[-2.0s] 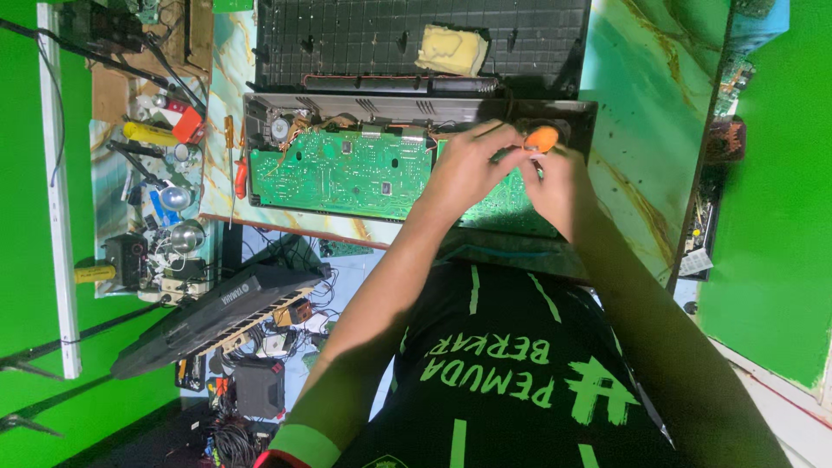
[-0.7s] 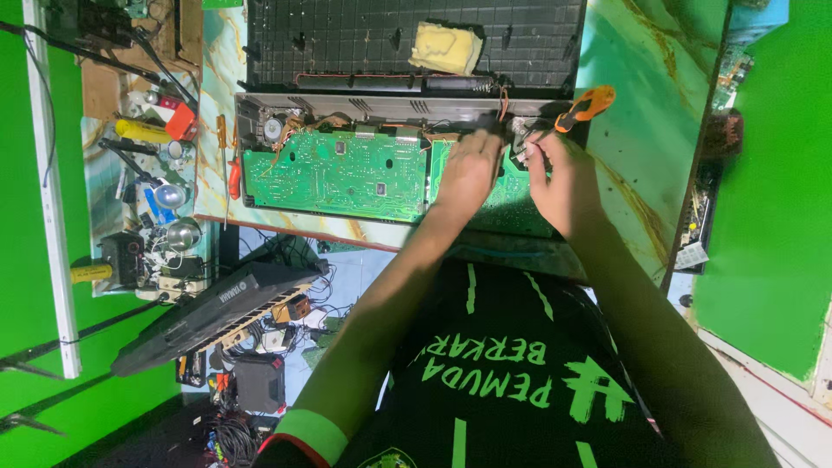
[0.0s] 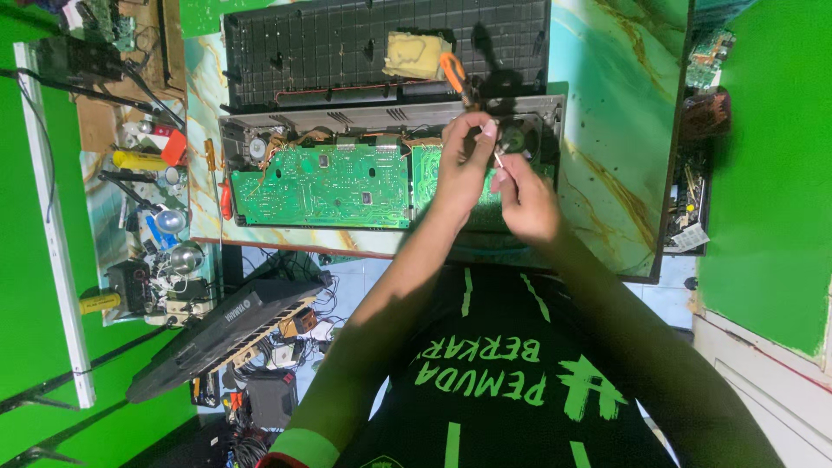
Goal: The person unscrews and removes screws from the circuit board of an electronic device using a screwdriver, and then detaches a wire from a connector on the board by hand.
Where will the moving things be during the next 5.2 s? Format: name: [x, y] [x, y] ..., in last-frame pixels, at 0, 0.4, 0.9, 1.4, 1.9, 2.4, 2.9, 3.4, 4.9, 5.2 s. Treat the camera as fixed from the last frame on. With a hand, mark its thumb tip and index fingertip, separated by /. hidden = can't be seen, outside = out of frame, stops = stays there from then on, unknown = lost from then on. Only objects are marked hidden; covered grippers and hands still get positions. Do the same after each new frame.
long screwdriver with orange and black handle: [462, 88] [471, 110] [538, 125] [546, 140] [547, 141] [553, 151] [565, 203] [610, 230] [557, 224] [538, 212]
left hand: [493, 127]/[493, 121] [514, 155]/[513, 152] [555, 164]/[552, 178] [563, 179]/[557, 179] [562, 181]/[561, 183] [535, 202]/[575, 185] [522, 237]/[553, 224] [470, 190]/[472, 174] [541, 224]/[555, 202] [522, 212]/[532, 194]
right hand: [502, 174]/[496, 165] [522, 166]/[526, 151] [572, 181]/[577, 169] [595, 195]/[603, 190] [598, 184]/[604, 178] [532, 234]/[528, 218] [509, 216]/[513, 194] [513, 197]/[518, 188] [602, 210]/[593, 183] [526, 208]/[537, 179]

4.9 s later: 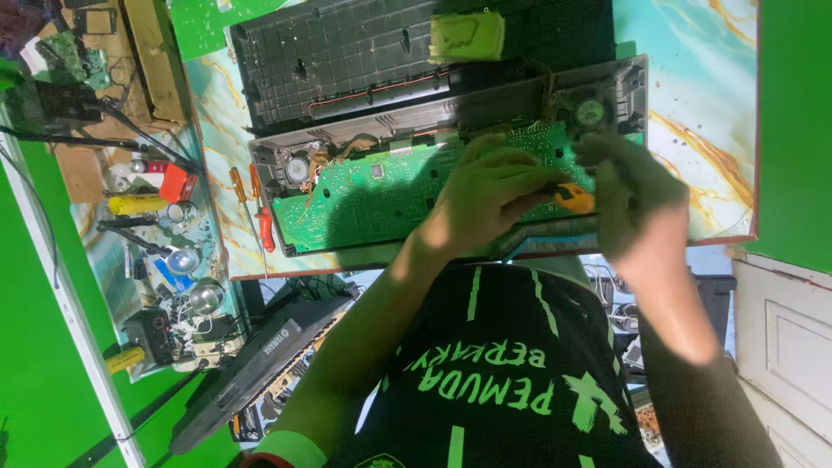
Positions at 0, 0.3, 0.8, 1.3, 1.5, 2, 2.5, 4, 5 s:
long screwdriver with orange and black handle: [567, 196] [544, 188] [532, 168] [526, 159] [519, 168] [509, 152] [468, 151] [443, 155] [459, 136]
left hand: [550, 198]/[560, 173] [527, 189]/[534, 169] [524, 175]/[529, 144] [522, 174]/[521, 141] [522, 181]/[530, 154] [499, 170]/[505, 136] [471, 169]/[467, 139] [452, 167]/[438, 137] [457, 160]/[439, 129]
right hand: [614, 172]/[598, 146] [530, 187]/[537, 153] [525, 187]/[537, 152] [524, 167]/[531, 136] [537, 182]/[521, 156] [498, 167]/[510, 136] [470, 173]/[469, 142] [434, 177]/[420, 124] [436, 159]/[446, 123]

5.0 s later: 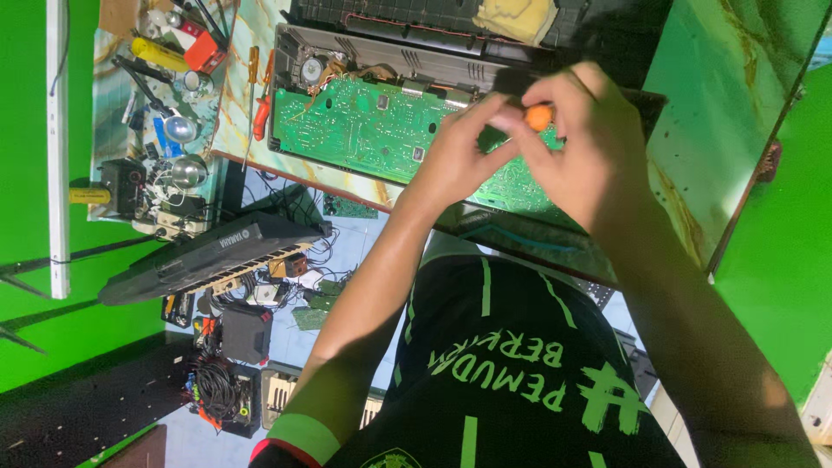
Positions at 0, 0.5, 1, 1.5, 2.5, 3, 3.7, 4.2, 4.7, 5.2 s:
long screwdriver with orange and black handle: [537, 118] [523, 121] [533, 119] [527, 134] [599, 119] [602, 127] [581, 142] [575, 146] [567, 118] [587, 104]
left hand: [520, 141]/[518, 104] [517, 144]/[523, 125] [526, 138]/[525, 125] [543, 147]/[528, 124] [504, 155]/[506, 136] [504, 155]/[507, 135] [518, 154]/[524, 132] [519, 151]/[523, 145] [519, 152]/[524, 145] [506, 156]/[511, 134]
right hand: [509, 127]/[535, 98] [512, 146]/[512, 101] [534, 148]/[528, 91] [524, 155]/[522, 132] [534, 140]/[534, 133] [534, 142]/[534, 135] [530, 147]/[530, 137] [527, 143]/[528, 124] [530, 143]/[522, 126] [540, 133]/[539, 127]

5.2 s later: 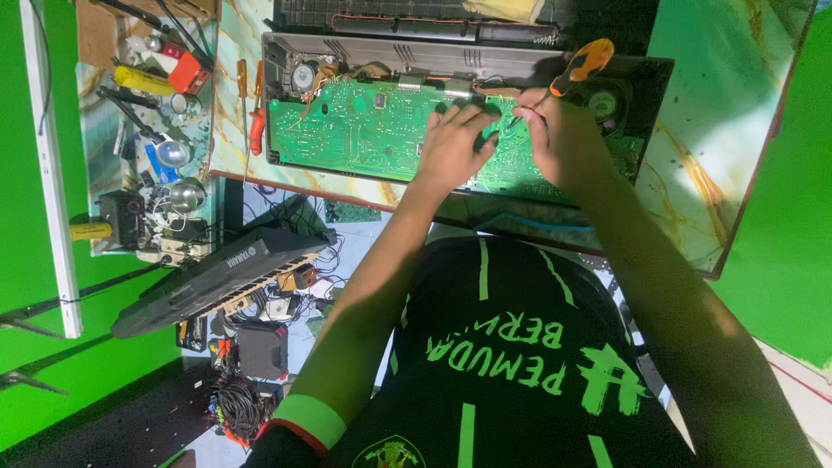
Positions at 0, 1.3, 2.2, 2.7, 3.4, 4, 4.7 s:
long screwdriver with orange and black handle: [569, 78] [575, 96] [616, 169] [615, 146] [602, 136] [679, 182] [640, 221]
left hand: [495, 141]/[498, 118] [579, 152]/[578, 166] [606, 206]/[598, 217] [613, 166]/[593, 194] [605, 164]/[599, 191] [530, 181]/[534, 160] [486, 186]/[483, 179]
right hand: [525, 114]/[524, 107] [584, 159]/[585, 152] [616, 216]/[620, 206] [659, 195]/[667, 189] [565, 221]/[572, 193] [575, 173]/[567, 170] [544, 182]/[543, 178]

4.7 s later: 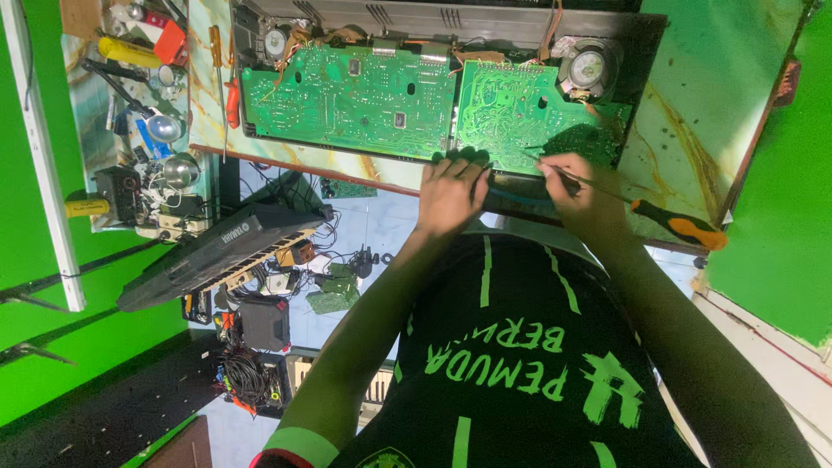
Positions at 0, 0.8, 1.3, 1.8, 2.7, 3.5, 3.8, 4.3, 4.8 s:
long screwdriver with orange and black handle: [647, 212] [603, 210] [526, 185] [516, 203] [565, 174] [547, 189] [552, 180] [543, 170] [516, 171]
left hand: [484, 176]/[481, 169] [486, 174]/[481, 168] [477, 192]/[487, 143] [503, 210]/[511, 188] [544, 186]/[562, 159] [528, 202]/[555, 172] [537, 189]/[561, 168] [543, 182]/[549, 148] [515, 184]/[520, 155]
right hand: [545, 172]/[544, 167] [510, 182]/[510, 176] [495, 181]/[495, 178] [499, 190]/[488, 174] [553, 194]/[565, 151] [516, 205]/[553, 154] [532, 185]/[578, 141] [537, 194]/[546, 156] [504, 203]/[516, 148]

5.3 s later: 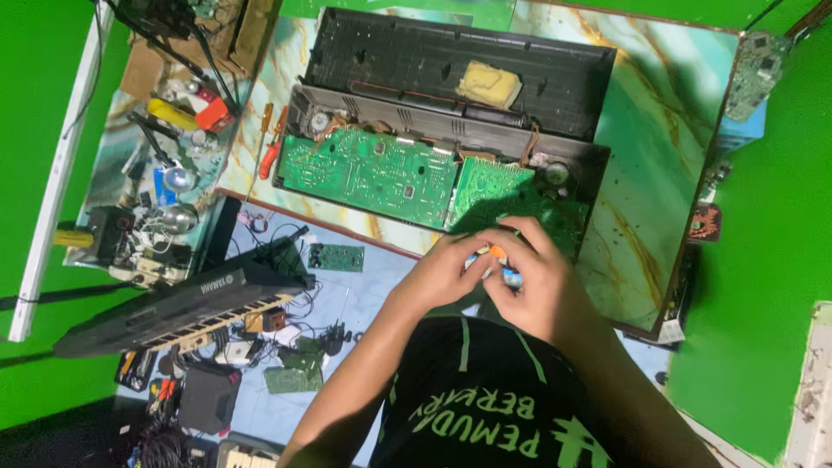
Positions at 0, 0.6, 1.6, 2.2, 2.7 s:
long screwdriver with orange and black handle: [495, 252] [497, 246] [499, 244] [504, 235] [542, 245]
left hand: [489, 263]/[497, 240] [493, 263]/[497, 240] [494, 257]/[498, 239] [498, 246]/[503, 229] [506, 253]/[516, 215]
right hand: [487, 271]/[491, 236] [485, 264]/[486, 230] [483, 261]/[485, 221] [501, 252]/[503, 232] [513, 246]/[514, 241]

